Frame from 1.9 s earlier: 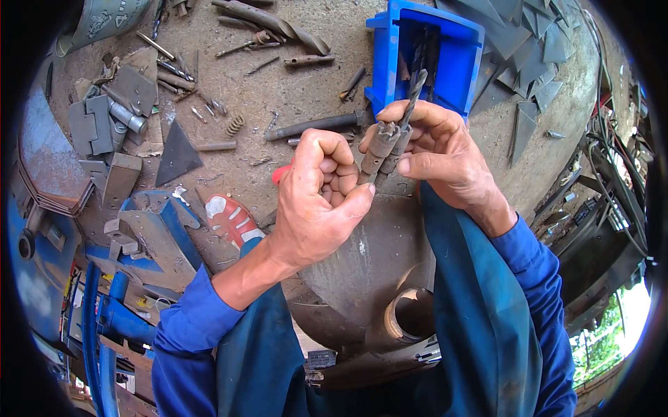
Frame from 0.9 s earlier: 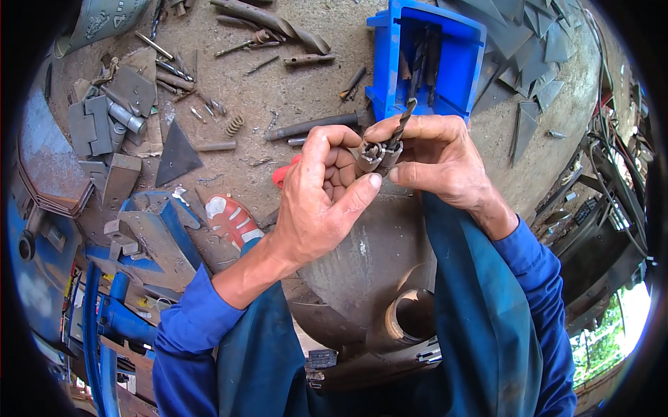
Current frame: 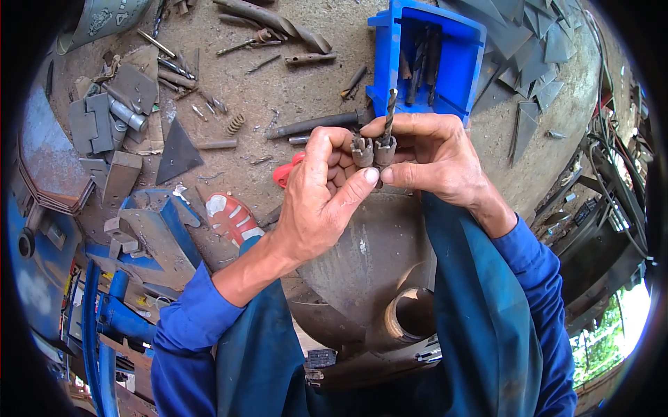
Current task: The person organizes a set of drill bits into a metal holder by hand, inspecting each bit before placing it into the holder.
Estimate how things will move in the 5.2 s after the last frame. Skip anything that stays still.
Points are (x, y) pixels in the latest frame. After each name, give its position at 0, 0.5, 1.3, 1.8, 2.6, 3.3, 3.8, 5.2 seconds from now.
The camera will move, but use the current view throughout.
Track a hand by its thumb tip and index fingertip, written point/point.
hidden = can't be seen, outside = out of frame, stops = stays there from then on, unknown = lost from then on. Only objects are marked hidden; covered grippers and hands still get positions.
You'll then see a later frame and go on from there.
hole saw with pilot drill: (385, 146) (387, 148) (388, 133) (389, 128) (384, 150) (373, 164) (368, 195) (361, 229)
toothed hole saw without pilot drill: (362, 152) (361, 154) (350, 152) (348, 152) (329, 153) (328, 168) hidden hidden
left hand: (372, 171)/(356, 147) (367, 170)/(358, 145) (365, 166)/(359, 141) (362, 167)/(359, 147) (348, 167)/(342, 154) (355, 166)/(334, 167) (353, 206)/(334, 203) (341, 242)/(314, 240)
right hand: (384, 172)/(365, 132) (385, 172)/(369, 128) (392, 161)/(367, 108) (390, 155)/(370, 100) (392, 165)/(374, 137) (373, 177)/(369, 164) (370, 205)/(369, 196) (367, 240)/(371, 232)

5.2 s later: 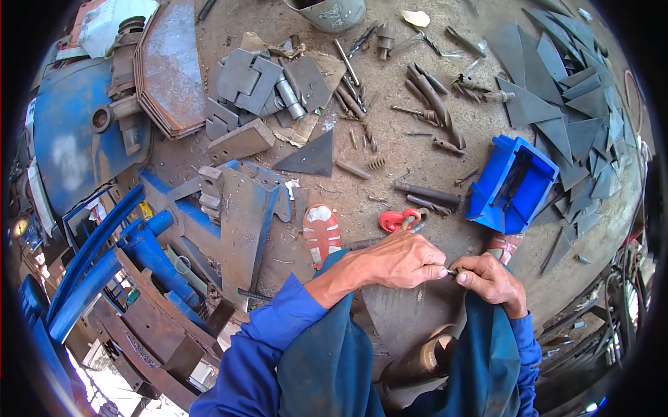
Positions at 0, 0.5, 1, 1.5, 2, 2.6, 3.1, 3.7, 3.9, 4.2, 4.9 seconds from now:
hole saw with pilot drill: (452, 272) (476, 261) (503, 245) (507, 245) (510, 243) (514, 245) stops
toothed hole saw without pilot drill: hidden (342, 148) (332, 204) hidden hidden hidden hidden hidden hidden hidden hidden
dented grey metal can: (329, 10) (329, 10) (329, 10) (329, 10) outside (356, 29) (350, 23) (338, 14) stops
left hand: (443, 274)/(422, 268) (350, 160)/(353, 137) (339, 209)/(334, 192) (345, 164)/(331, 169) (342, 6)/(337, 18) (376, 71)/(364, 61) (370, 55)/(359, 48) (361, 40)/(351, 40) stops
right hand: (457, 278)/(454, 277) (481, 270)/(476, 273) (505, 251)/(503, 254) (508, 248)/(507, 260) (509, 246)/(508, 261) (510, 244)/(508, 256) stops

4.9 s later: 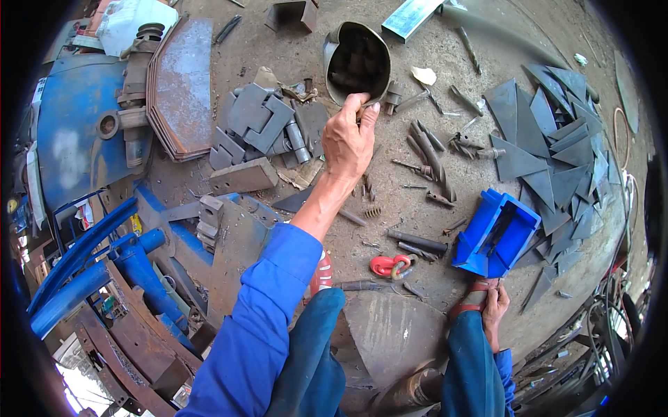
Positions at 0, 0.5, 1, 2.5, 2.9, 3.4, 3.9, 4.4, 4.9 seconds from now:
dented grey metal can: (357, 66) (351, 47) (343, 38) (347, 59) stops
bunch of dark drill bits: (354, 148) (354, 148) (354, 148) (354, 148) (354, 148) (354, 148) (354, 148) (355, 135) (354, 127)
left hand: (379, 105)/(366, 99) (376, 97)/(358, 82) (364, 76)/(340, 56) (390, 203)/(389, 196) (385, 205)/(384, 198) (385, 206)/(385, 199) (392, 196)/(389, 194) (373, 159)/(369, 140) (373, 154)/(365, 136)

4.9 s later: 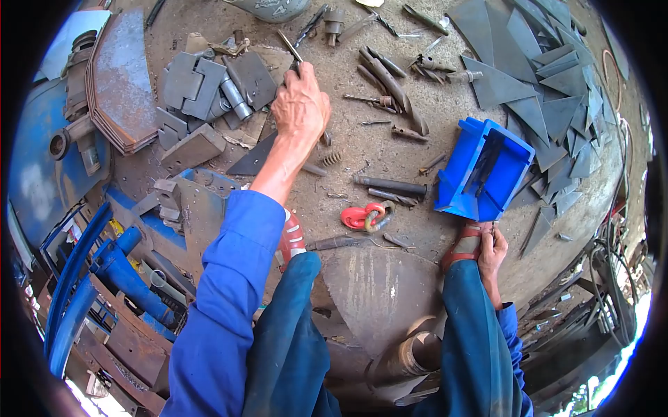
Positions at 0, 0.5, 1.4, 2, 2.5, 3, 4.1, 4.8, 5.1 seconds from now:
bunch of dark drill bits: (296, 69) (298, 69) (407, 158) (417, 169) (483, 167) stops
left hand: (319, 93)/(305, 74) (312, 91)/(308, 75) (415, 151)/(409, 138) (431, 168)/(423, 155) (445, 210)/(449, 201) (330, 158)/(330, 140) (333, 133)/(328, 123) (326, 130)/(322, 127) (321, 129)/(319, 126)

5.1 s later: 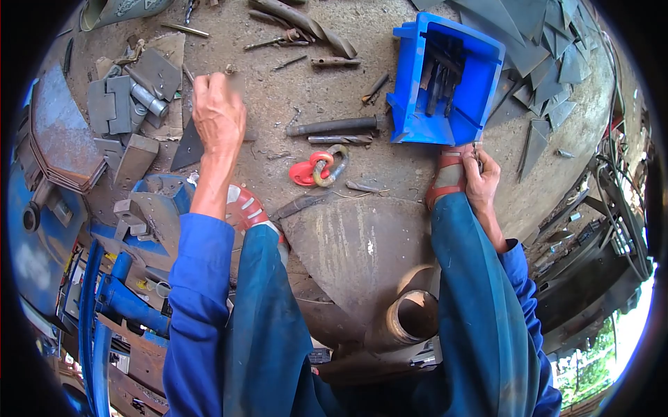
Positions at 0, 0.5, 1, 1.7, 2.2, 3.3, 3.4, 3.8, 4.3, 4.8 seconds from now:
hole saw with pilot drill: (475, 153) (452, 171) (446, 174) hidden hidden hidden hidden hidden hidden (474, 106)
blue plastic bin: (446, 80) (446, 80) (446, 80) (436, 81) (454, 81) (452, 68) (456, 68) (456, 72) (436, 63) (436, 63)
short dark metal bit: (376, 88) (376, 88) (376, 88) (376, 88) (376, 88) hidden hidden hidden (314, 61) hidden
stubby broken drill bit: (361, 187) (361, 187) hidden hidden hidden (409, 74) (425, 74) (442, 85) (407, 81) (450, 81)
left hand: (230, 93)/(225, 90) (245, 99)/(236, 98) (398, 111)/(388, 90) (370, 146)/(380, 128) (410, 170)/(424, 123) (383, 102)/(380, 94) (384, 103)/(380, 97) (381, 97)/(381, 94) (338, 86)/(335, 77) (395, 101)/(387, 74)
right hand: (468, 153)/(468, 165) (447, 171)/(458, 177) (441, 173)/(451, 174) (370, 192)/(365, 187) (400, 193)/(387, 176) (416, 94)/(418, 80) (426, 97)/(430, 81) (437, 103)/(442, 88) (403, 101)/(408, 86) (461, 117)/(465, 110)

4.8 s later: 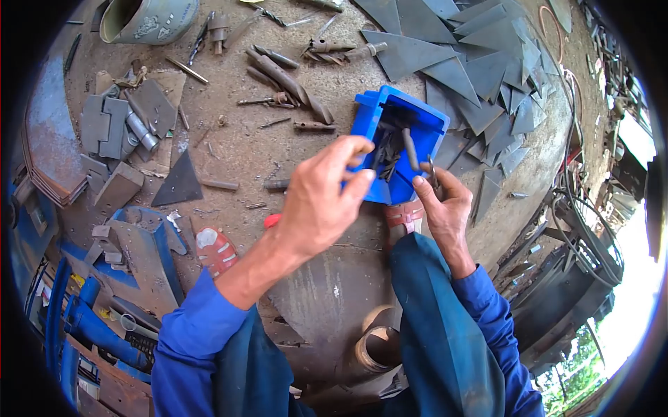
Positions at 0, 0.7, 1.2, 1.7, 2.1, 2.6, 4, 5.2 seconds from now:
hole saw with pilot drill: (429, 170) hidden hidden hidden hidden hidden (415, 181) (450, 184)
blue plastic bin: (399, 144) (389, 147) (378, 139) (391, 139) stops
red lifting hook with ring: (272, 221) (290, 220) (312, 239) stops
thick steel twist drill bit: (295, 197) (295, 197) (310, 197) (309, 205) (388, 159) (394, 149) stops
steel tool shank with side holes: (314, 127) (314, 127) (314, 127) (314, 127) (314, 127) (314, 127) (331, 180) (345, 173)
left hand: (366, 173)/(361, 150) (278, 234)/(271, 214) (297, 225)/(302, 215) (288, 217)/(290, 212) (362, 214)/(364, 190) (293, 139)/(294, 121) (305, 159)/(321, 145) (324, 205)/(311, 172)
right hand: (417, 180)/(421, 172) (404, 177)/(409, 174) (403, 171)/(405, 179) (410, 173)/(411, 175) (403, 181)/(408, 186) (403, 181)/(405, 180) (399, 180)/(409, 189) (420, 181)/(421, 174)

